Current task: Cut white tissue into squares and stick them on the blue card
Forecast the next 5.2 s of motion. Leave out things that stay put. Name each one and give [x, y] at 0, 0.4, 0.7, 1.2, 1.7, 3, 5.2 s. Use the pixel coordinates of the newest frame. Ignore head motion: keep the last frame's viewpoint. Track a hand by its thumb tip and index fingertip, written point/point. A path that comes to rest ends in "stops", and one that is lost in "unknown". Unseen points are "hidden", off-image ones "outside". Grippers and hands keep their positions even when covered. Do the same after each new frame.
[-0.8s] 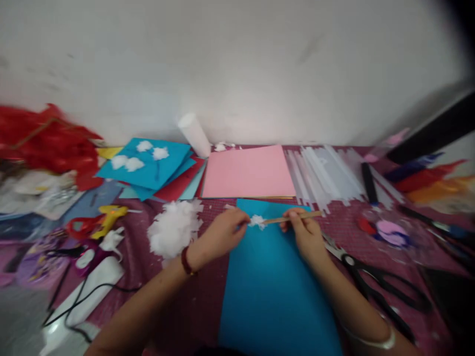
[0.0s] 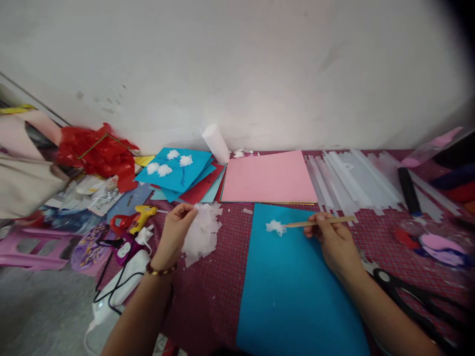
wooden craft stick: [318, 222] [312, 227] [311, 226] [327, 230] [308, 240] [309, 232] [314, 229]
white tissue square: [195, 212] [240, 231] [268, 236] [275, 230] [276, 230] [277, 228] hidden
left hand: [198, 211]/[196, 213] [239, 224]/[238, 227] [268, 231]/[270, 234] [270, 227]/[273, 225] [269, 227]/[273, 225] [268, 230]/[270, 235] [233, 221]/[234, 222]
right hand: [317, 216]/[311, 221] [313, 221]/[306, 227] [310, 220]/[304, 225] [323, 222]/[316, 228] [300, 236]/[294, 240] [306, 224]/[302, 233] [313, 220]/[306, 227]

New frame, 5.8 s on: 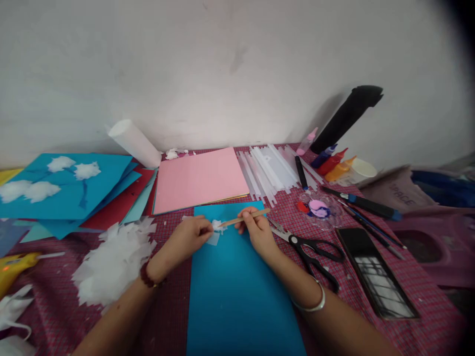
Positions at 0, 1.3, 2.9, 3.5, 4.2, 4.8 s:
wooden craft stick: [246, 218] [243, 237] [245, 219] [247, 216] [248, 219] [239, 216]
white tissue square: [214, 237] [214, 227] hidden hidden hidden hidden
white tissue square: hidden hidden [100, 232] [103, 245] [200, 233] [201, 237]
left hand: [209, 233]/[210, 239] [204, 224]/[210, 224] [98, 234]/[101, 239] [108, 246]/[101, 248] [201, 230]/[201, 235] [200, 235]/[198, 240]
right hand: [245, 210]/[240, 217] [235, 231]/[229, 237] [244, 211]/[242, 217] [247, 211]/[245, 216] [244, 211]/[243, 220] [237, 210]/[235, 216]

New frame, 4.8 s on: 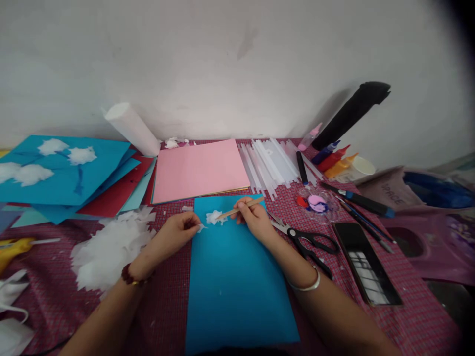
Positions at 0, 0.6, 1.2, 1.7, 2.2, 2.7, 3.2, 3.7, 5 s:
wooden craft stick: [240, 208] [249, 206] [244, 218] [242, 220] [244, 216] [246, 213] stops
white tissue square: [201, 227] [219, 220] [218, 218] hidden hidden hidden hidden hidden hidden
white tissue square: hidden hidden hidden hidden hidden hidden hidden [114, 216] [213, 226]
left hand: [200, 226]/[198, 230] [214, 220]/[216, 218] [213, 220]/[216, 218] [204, 204]/[203, 204] [88, 226]/[89, 230] [119, 222]/[120, 221] [113, 213]/[115, 217] [115, 213]/[112, 220] [210, 226]/[214, 230]
right hand: [239, 202]/[236, 208] [248, 199]/[243, 206] [237, 216]/[232, 222] [234, 216]/[230, 224] [236, 213]/[233, 219] [240, 210]/[237, 214] [240, 208]/[237, 214] stops

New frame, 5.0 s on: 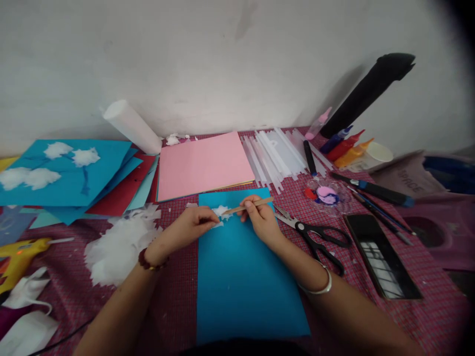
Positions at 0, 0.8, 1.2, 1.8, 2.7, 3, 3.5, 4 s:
wooden craft stick: [248, 206] [241, 218] [243, 221] [255, 205] [250, 205] stops
white tissue square: hidden hidden hidden hidden [118, 222] [123, 222] [197, 248] [195, 248]
white tissue square: hidden hidden hidden hidden [118, 222] [124, 222] [197, 248] [195, 247]
left hand: [215, 223]/[219, 227] [214, 213]/[215, 213] [212, 209]/[212, 209] [213, 212]/[215, 213] [130, 217]/[130, 221] [135, 227]/[130, 220] [187, 233]/[187, 232] [188, 257]/[191, 250]
right hand: [246, 201]/[242, 207] [235, 218]/[231, 222] [238, 217]/[232, 222] [247, 200]/[244, 207] stops

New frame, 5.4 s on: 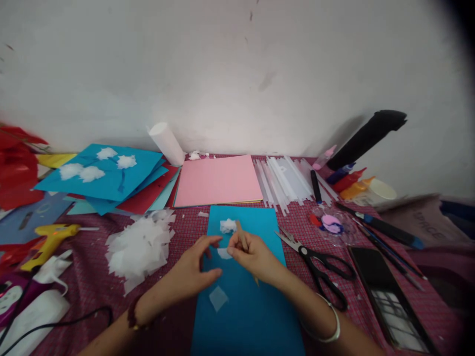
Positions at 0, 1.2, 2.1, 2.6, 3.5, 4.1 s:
wooden craft stick: [246, 248] [254, 218] [255, 227] [244, 235] [257, 223] [251, 230]
white tissue square: [224, 253] [229, 236] [231, 229] hidden hidden hidden
left hand: [217, 272]/[223, 248] [227, 234]/[228, 235] [227, 227]/[229, 226] [222, 216]/[221, 217] [223, 244]/[231, 239] [226, 242]/[231, 238]
right hand: [227, 251]/[232, 252] [254, 212]/[248, 217] [253, 223]/[246, 231] [238, 239]/[234, 246] [256, 218]/[249, 225] [246, 230]/[240, 234]

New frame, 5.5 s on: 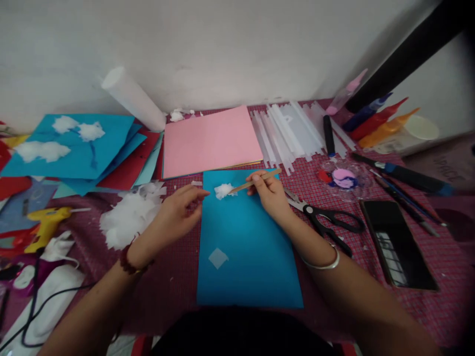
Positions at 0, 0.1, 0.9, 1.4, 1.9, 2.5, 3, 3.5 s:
white tissue square: [217, 258] [217, 258] [225, 209] [230, 197] [227, 193] hidden hidden hidden
left hand: [199, 205]/[209, 197] [205, 229]/[210, 222] [217, 206]/[217, 211] [225, 195]/[224, 202] [224, 190]/[224, 190] [210, 182]/[215, 183] [196, 193]/[205, 191] [118, 187]/[124, 192]
right hand: [254, 176]/[247, 183] [254, 175]/[248, 182] [256, 173]/[249, 181] [264, 175]/[256, 184] [253, 181]/[247, 187] [263, 175]/[254, 184] [254, 181]/[246, 189] [258, 179]/[251, 183]

